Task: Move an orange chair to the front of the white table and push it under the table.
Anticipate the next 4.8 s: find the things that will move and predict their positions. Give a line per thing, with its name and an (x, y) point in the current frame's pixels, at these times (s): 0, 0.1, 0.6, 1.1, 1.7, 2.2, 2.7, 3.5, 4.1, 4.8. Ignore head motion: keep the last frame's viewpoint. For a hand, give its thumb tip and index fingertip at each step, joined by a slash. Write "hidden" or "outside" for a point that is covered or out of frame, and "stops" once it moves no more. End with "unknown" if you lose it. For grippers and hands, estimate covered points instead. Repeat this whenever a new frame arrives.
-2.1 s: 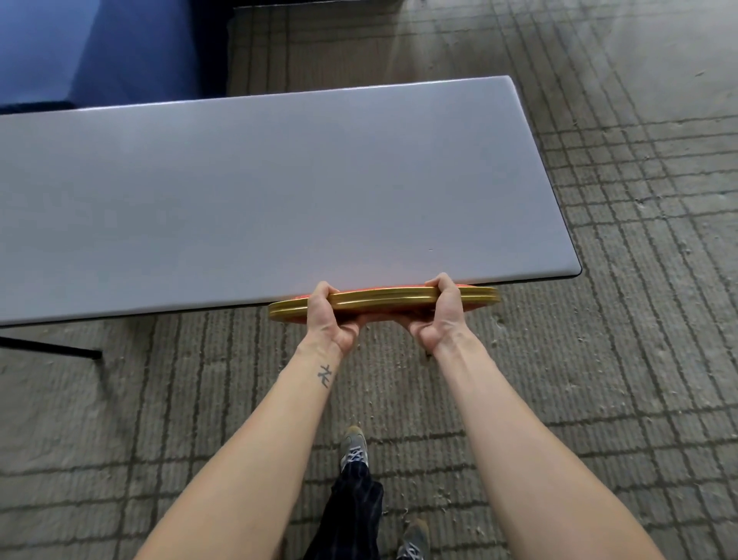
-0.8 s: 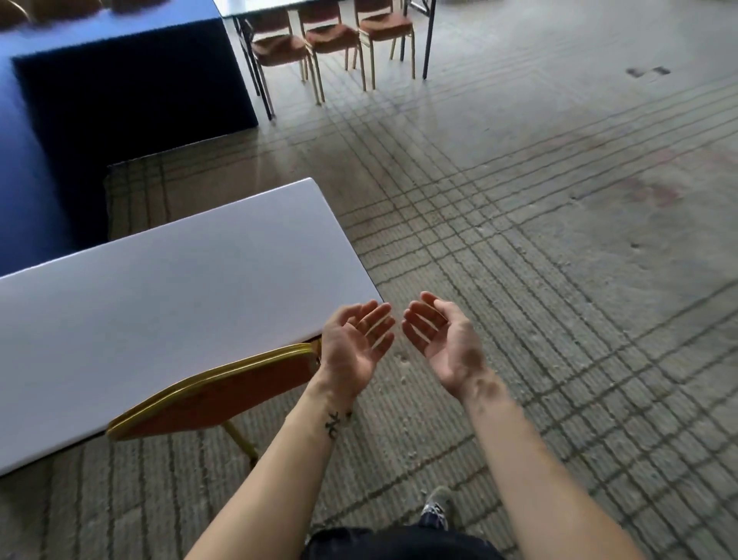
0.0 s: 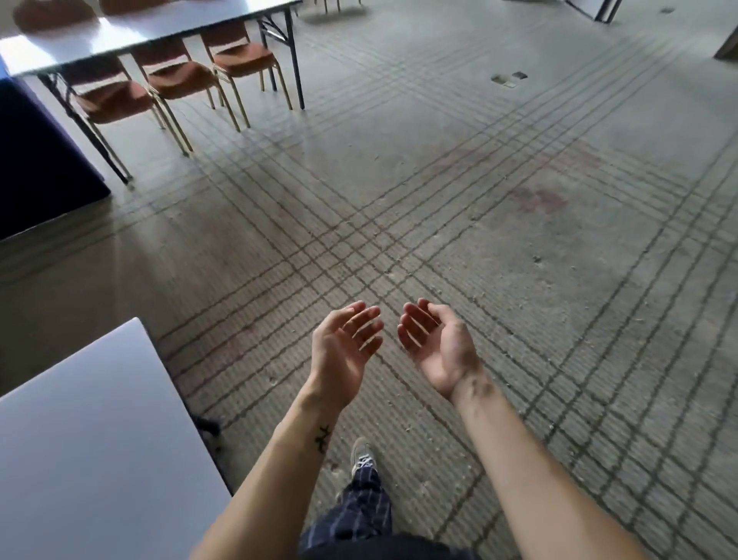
left hand: (356, 312)/(369, 306) (359, 260)/(371, 255) (394, 137)/(401, 136) (408, 57)/(413, 56) outside outside outside outside outside outside
right hand: (424, 307)/(417, 306) (422, 258)/(413, 257) (441, 139)/(431, 137) (440, 59)/(432, 57) outside outside outside outside outside outside

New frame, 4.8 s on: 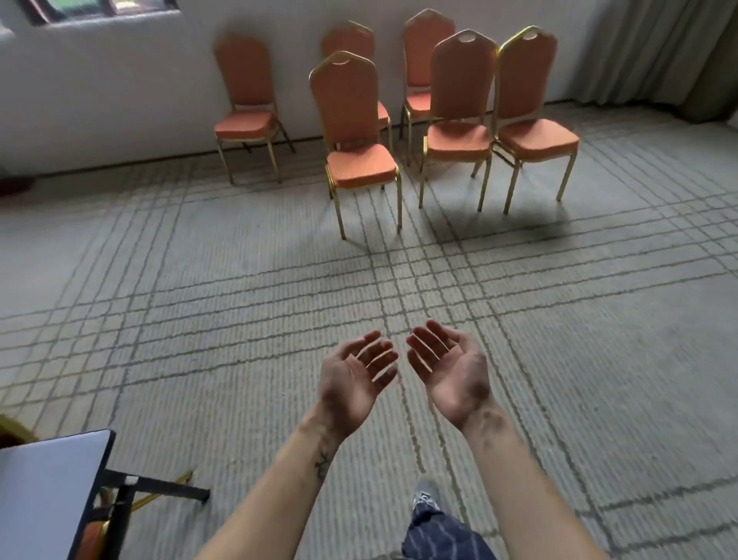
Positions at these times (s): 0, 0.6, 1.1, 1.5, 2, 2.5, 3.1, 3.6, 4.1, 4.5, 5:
left hand: (370, 341)/(383, 336) (318, 183)/(327, 181) (295, 100)/(302, 100) (292, 71)/(297, 72) (256, 61)/(261, 61) (232, 39)/(238, 40) (240, 23)/(244, 23) (241, 20)/(245, 21) (239, 17)/(242, 18) (241, 25)/(244, 23) (233, 21)/(230, 29)
right hand: (440, 330)/(423, 326) (363, 174)/(352, 175) (327, 97)/(319, 100) (314, 66)/(309, 68) (278, 55)/(274, 58) (253, 36)/(249, 38) (256, 19)/(252, 21) (251, 11)/(248, 13) (244, 8)/(240, 9) (242, 12)/(239, 13) (233, 14)/(230, 15)

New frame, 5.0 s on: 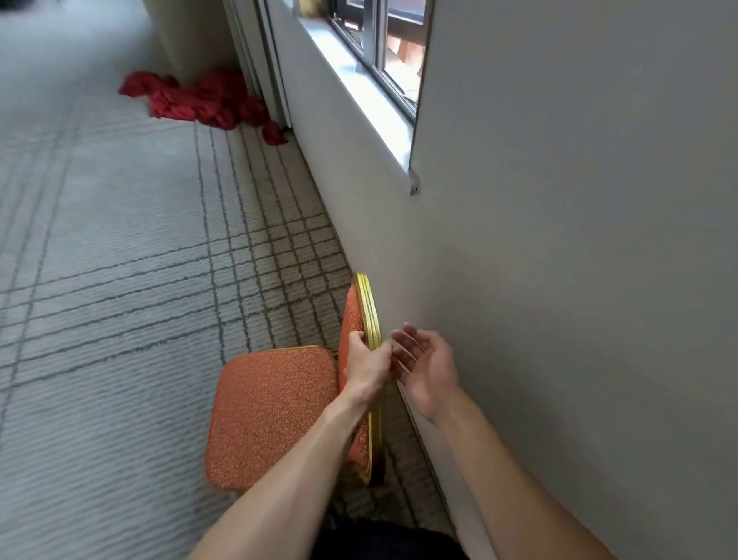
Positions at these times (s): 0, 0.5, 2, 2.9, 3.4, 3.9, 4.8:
orange chair with gold frame: (323, 398) (267, 400) (217, 404) (212, 408) (205, 408) (140, 437) outside
left hand: (395, 341)/(377, 338) (265, 329)/(259, 333) (53, 363)/(63, 373) (68, 379)/(66, 378) (42, 379)/(29, 389) outside outside
right hand: (414, 334)/(399, 329) (278, 309)/(263, 308) (91, 326)/(103, 313) (94, 321)/(99, 303) (55, 327)/(72, 307) outside outside

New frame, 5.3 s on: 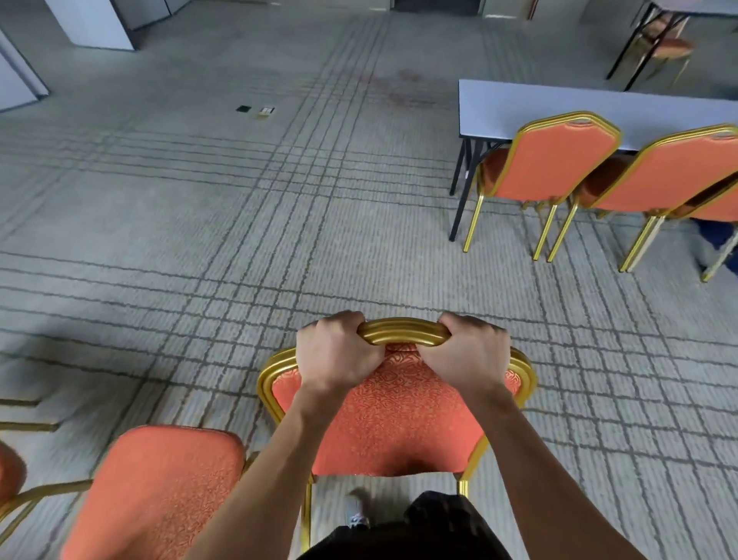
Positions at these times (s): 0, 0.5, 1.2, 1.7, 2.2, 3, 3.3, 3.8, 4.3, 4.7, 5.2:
orange chair with gold frame: (394, 406) (398, 246) (371, 144) (360, 95) (379, 53) (396, 16) (406, 6) outside outside outside outside
left hand: (371, 344)/(352, 345) (376, 209)/(363, 206) (354, 115)/(345, 115) (348, 72)/(339, 68) (369, 33)/(362, 31) (391, 6)/outside outside outside outside outside outside
right hand: (431, 340)/(446, 344) (420, 207)/(431, 211) (386, 118)/(396, 116) (377, 81)/(382, 74) (393, 42)/(399, 36) (411, 7)/(416, 2) outside outside outside outside outside

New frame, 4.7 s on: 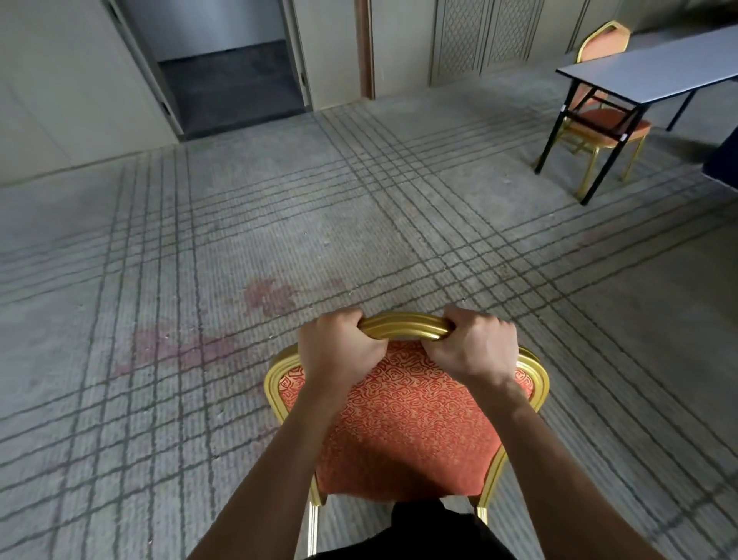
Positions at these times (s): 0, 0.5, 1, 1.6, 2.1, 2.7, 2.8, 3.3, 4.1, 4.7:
orange chair with gold frame: (404, 413) (433, 246) (425, 159) (441, 106) (446, 80) (464, 52) (470, 49) (496, 30) (517, 14) (539, 3)
left hand: (374, 337)/(347, 343) (410, 207)/(392, 209) (415, 130)/(402, 129) (433, 86)/(422, 82) (441, 63)/(430, 61) (462, 39)/(455, 37) (468, 36)/(462, 33) (493, 21)/(487, 20) (520, 4)/(515, 2) outside
right hand: (428, 332)/(451, 337) (449, 199)/(466, 204) (447, 129)/(460, 128) (456, 81)/(466, 86) (461, 60)/(469, 63) (480, 38)/(487, 40) (486, 37)/(492, 37) (510, 18)/(515, 20) (532, 4)/(538, 5) outside

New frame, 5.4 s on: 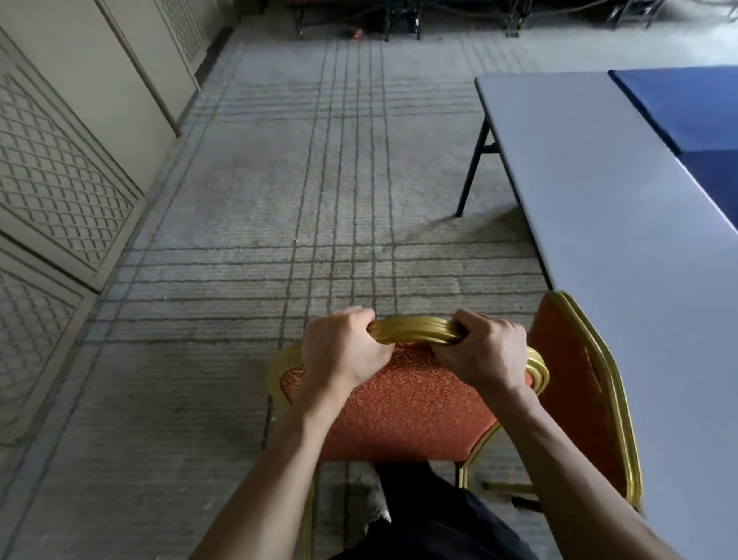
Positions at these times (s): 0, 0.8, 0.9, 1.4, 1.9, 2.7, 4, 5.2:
orange chair with gold frame: (404, 398) (434, 197) (439, 181) (484, 153) (540, 151) (517, 166) (452, 190) (448, 191)
left hand: (386, 332)/(359, 340) (431, 170)/(415, 158) (439, 154)/(425, 145) (500, 126)/(488, 115) (565, 125)/(552, 118) (520, 159)/(525, 156) (425, 187)/(439, 190) (438, 182)/(442, 189)
right hand: (437, 332)/(462, 340) (469, 174)/(483, 179) (476, 160)/(488, 167) (526, 150)/(537, 157) (581, 156)/(590, 159) (522, 173)/(537, 177) (426, 202)/(445, 199) (446, 197)/(445, 204)

